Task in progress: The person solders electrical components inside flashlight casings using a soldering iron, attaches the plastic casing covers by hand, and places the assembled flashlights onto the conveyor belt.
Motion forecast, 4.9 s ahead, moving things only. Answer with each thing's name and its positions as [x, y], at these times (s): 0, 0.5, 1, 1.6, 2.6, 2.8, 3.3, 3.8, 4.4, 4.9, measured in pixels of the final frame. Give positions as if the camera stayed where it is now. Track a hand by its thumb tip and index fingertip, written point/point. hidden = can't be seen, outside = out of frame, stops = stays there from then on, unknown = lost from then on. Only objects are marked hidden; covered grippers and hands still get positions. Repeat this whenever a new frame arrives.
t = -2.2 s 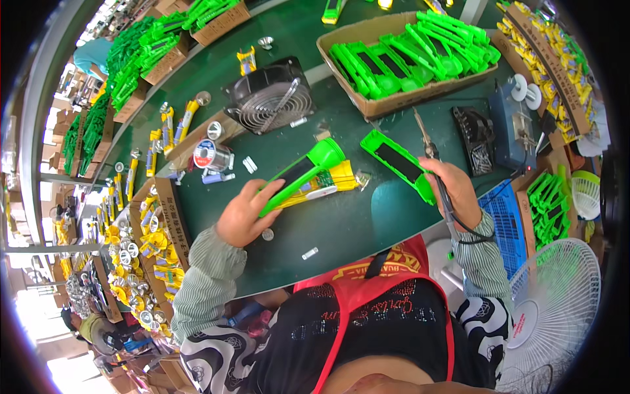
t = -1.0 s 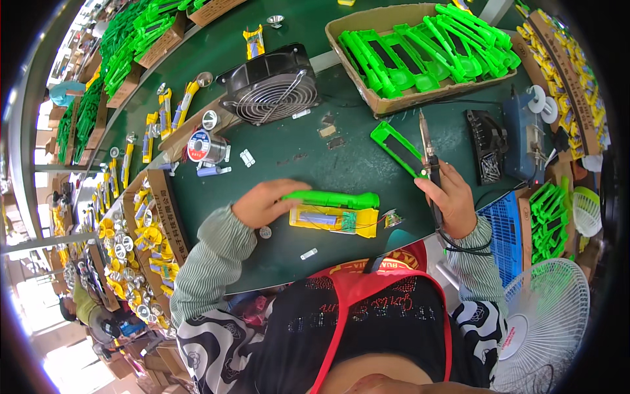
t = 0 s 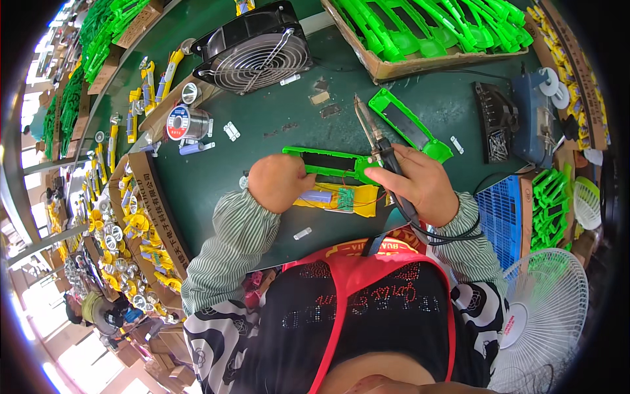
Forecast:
soldering iron: [388, 158] [391, 164] [395, 179] [372, 175] [370, 176] [370, 177] [375, 174] [386, 173] [371, 178] [371, 179]
left hand: [312, 179]/[297, 181] [303, 174]/[298, 173] [300, 172]/[296, 171] [296, 168]/[292, 169] [296, 168]/[294, 165] [296, 168]/[295, 165] [296, 167]/[293, 165] [296, 173]/[292, 172] stops
right hand: [391, 186]/[369, 170] [398, 193]/[376, 173] [380, 186]/[385, 170] [354, 181]/[360, 169] [351, 182]/[357, 170] [352, 184]/[359, 171] [360, 180]/[365, 169] [367, 179]/[373, 169] [355, 186]/[359, 175] [355, 187]/[358, 174]

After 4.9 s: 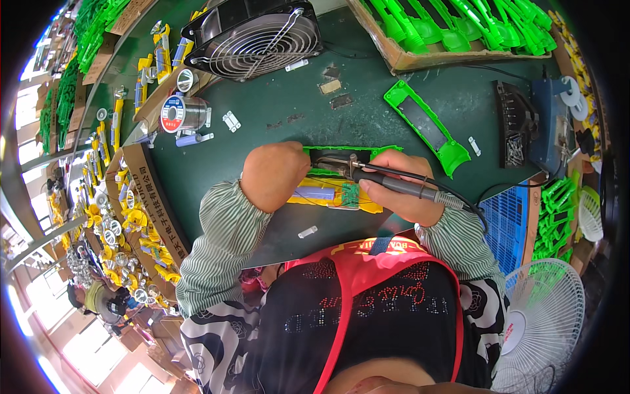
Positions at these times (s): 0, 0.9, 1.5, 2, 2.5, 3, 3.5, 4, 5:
soldering iron: [384, 180] [389, 182] [433, 160] [471, 167] [475, 175] [492, 179] [489, 178] [490, 186] [482, 156]
green flashlight cover: [345, 161] [346, 162] [352, 161] [363, 161] [361, 165] [352, 161] [347, 169] [337, 189] outside
yellow flashlight body: [337, 194] [337, 194] [337, 194] [337, 194] [337, 194] [337, 194] [337, 194] [344, 199] outside
left hand: [304, 168]/[296, 171] [302, 168]/[296, 169] [293, 169]/[284, 171] [294, 162]/[292, 162] [291, 165]/[288, 165] [301, 162]/[296, 161] [304, 158]/[305, 144] [295, 205]/[306, 183] outside
right hand: [366, 189]/[370, 174] [369, 190]/[374, 176] [422, 175]/[423, 159] [455, 171]/[460, 157] [459, 178]/[463, 166] [476, 178]/[483, 163] [476, 175]/[483, 162] [477, 181]/[484, 167] [463, 167]/[488, 144]

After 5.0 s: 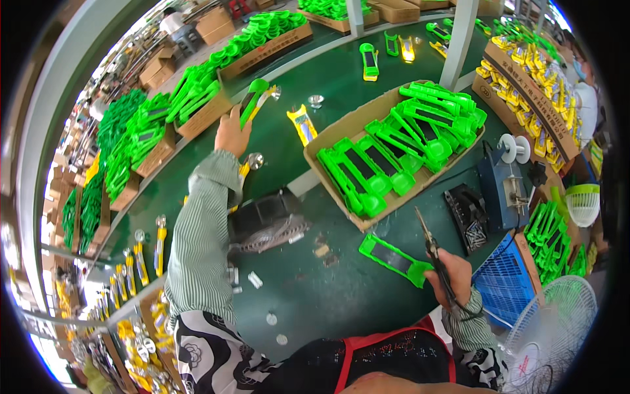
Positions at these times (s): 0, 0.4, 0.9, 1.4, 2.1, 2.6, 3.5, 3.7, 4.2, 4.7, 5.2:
soldering iron: [436, 261] [425, 245] [404, 263] [390, 262] [354, 293] [357, 291] [399, 292] [388, 292] [374, 292] stops
green flashlight cover: [250, 102] [269, 112] [281, 116] [281, 116] [281, 116] [281, 116] hidden hidden hidden hidden hidden
yellow flashlight body: [259, 104] [277, 116] [289, 121] [289, 121] [289, 121] [289, 121] hidden hidden hidden hidden hidden
green flashlight cover: [394, 259] [389, 253] [384, 252] [370, 255] [334, 296] [337, 297] [348, 294] [343, 295] stops
yellow flashlight body: [241, 180] [241, 180] [238, 172] [259, 256] [338, 326] [331, 326] stops
left hand: [252, 125]/[240, 105] [269, 140]/[258, 118] [234, 189]/[226, 156] [231, 268]/[234, 217] [334, 331]/[336, 318] [334, 323]/[333, 319] [317, 303]/[315, 300] stops
right hand: [425, 274]/[437, 252] [408, 269]/[411, 251] [396, 286]/[390, 269] [392, 281]/[377, 271] [368, 307]/[347, 306] [367, 306]/[346, 305] [390, 302]/[392, 288] [379, 299]/[380, 288] [364, 299]/[366, 292] stops

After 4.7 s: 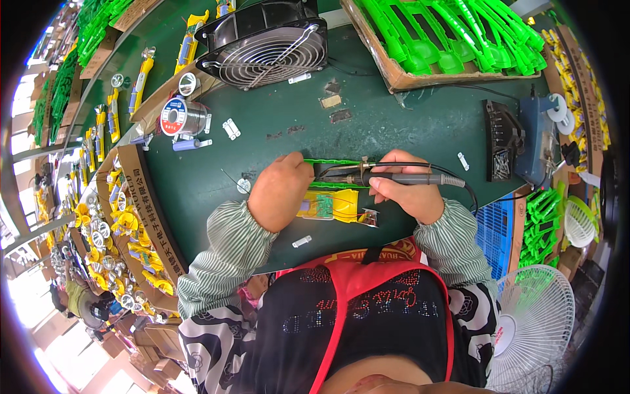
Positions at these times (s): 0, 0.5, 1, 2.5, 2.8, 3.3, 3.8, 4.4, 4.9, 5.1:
soldering iron: [386, 178] [387, 180] [402, 177] [441, 183] [448, 190] [436, 184] [433, 182] [453, 194] [455, 205] [455, 207]
green flashlight cover: [335, 173] [334, 174] [336, 174] [349, 174] stops
left hand: [307, 180]/[306, 178] [305, 180]/[305, 178] [306, 179]/[305, 178] [347, 206]/[351, 201] [358, 188]/[355, 184] [355, 183]/[354, 180] stops
right hand: [373, 184]/[375, 176] [375, 183]/[377, 176] [387, 179]/[389, 171] [432, 183]/[433, 174] [441, 190]/[443, 181] [426, 187]/[429, 181] [425, 186]/[427, 179] [445, 195]/[447, 186] [446, 207]/[448, 196] [447, 208]/[448, 197]

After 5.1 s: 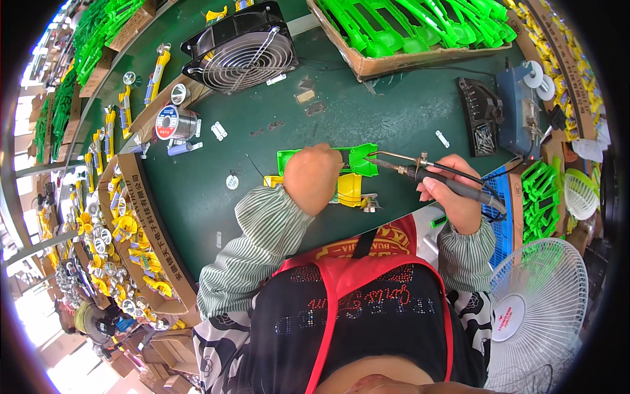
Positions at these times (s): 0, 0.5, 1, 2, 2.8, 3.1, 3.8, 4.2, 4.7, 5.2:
soldering iron: [436, 179] [438, 180] [429, 191] [398, 207] [426, 189] [436, 168] [451, 159] [479, 117] [440, 33] [385, 21]
green flashlight cover: [330, 161] [326, 158] [326, 158] [326, 158] [326, 158] [328, 160] [310, 174] outside outside outside
yellow flashlight body: [330, 190] [330, 190] [319, 191] [318, 191] [320, 191] [317, 192] [322, 187] [202, 1] outside outside
yellow flashlight body: [216, 17] [216, 17] [216, 17] [216, 17] [216, 17] [216, 17] [216, 17] [216, 17] [216, 17] outside
left hand: [337, 166]/[333, 167] [315, 179]/[314, 172] [298, 190]/[298, 178] [323, 201]/[322, 198] [322, 201]/[322, 197] [299, 168]/[299, 150] [276, 201]/[288, 170] [177, 45]/[163, 5] outside [251, 33]/[237, 8]
right hand: [427, 182]/[428, 171] [429, 180]/[429, 171] [418, 196]/[420, 184] [386, 214]/[390, 204] [416, 194]/[418, 181] [425, 172]/[427, 159] [443, 161]/[446, 148] [472, 116]/[478, 106] [422, 42]/[428, 10] [362, 36]/[367, 5]

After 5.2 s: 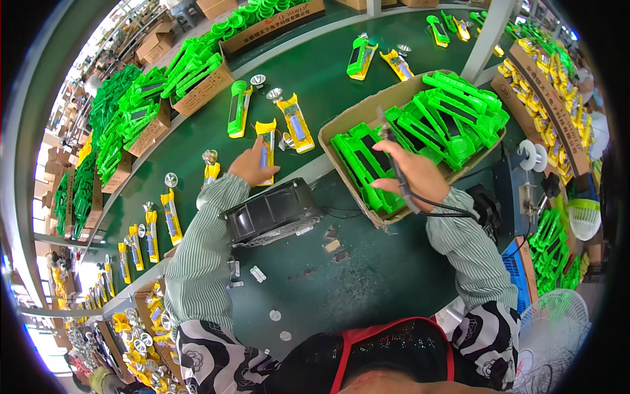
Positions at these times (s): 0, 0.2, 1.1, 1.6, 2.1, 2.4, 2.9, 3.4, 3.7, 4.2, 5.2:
soldering iron: [399, 167] [382, 174] [405, 260] [385, 278] [384, 285] [392, 284] [386, 278] [407, 270] [402, 262] [391, 266] [382, 301]
yellow flashlight body: [265, 153] [257, 151] [347, 328] [343, 336] [344, 334] [343, 330] [342, 334] [344, 325] stops
green flashlight cover: [358, 173] [356, 172] [352, 256] [349, 280] [352, 303] [350, 292] [349, 294] [357, 278] [357, 267] [354, 298] [346, 297]
green flashlight cover: [374, 161] [376, 161] [374, 259] [366, 279] [365, 301] [361, 289] [360, 288] [372, 272] [371, 260] [365, 269] [368, 267]
left hand: [273, 165]/[256, 134] [262, 168]/[247, 130] [318, 332]/[341, 313] [316, 336]/[335, 323] [354, 316]/[351, 309] [350, 313]/[350, 313] [355, 309]/[356, 306] [335, 292]/[337, 286] [339, 289]/[339, 286] [332, 308]/[332, 304] [317, 305]/[314, 303]
right hand: [380, 187]/[382, 151] [376, 196]/[370, 160] [405, 274]/[388, 268] [391, 293]/[366, 297] [392, 303]/[372, 302] [395, 305]/[379, 299] [387, 298]/[373, 291] [398, 285]/[390, 279] [401, 275]/[385, 267] [393, 280]/[374, 275] [373, 308]/[374, 300]

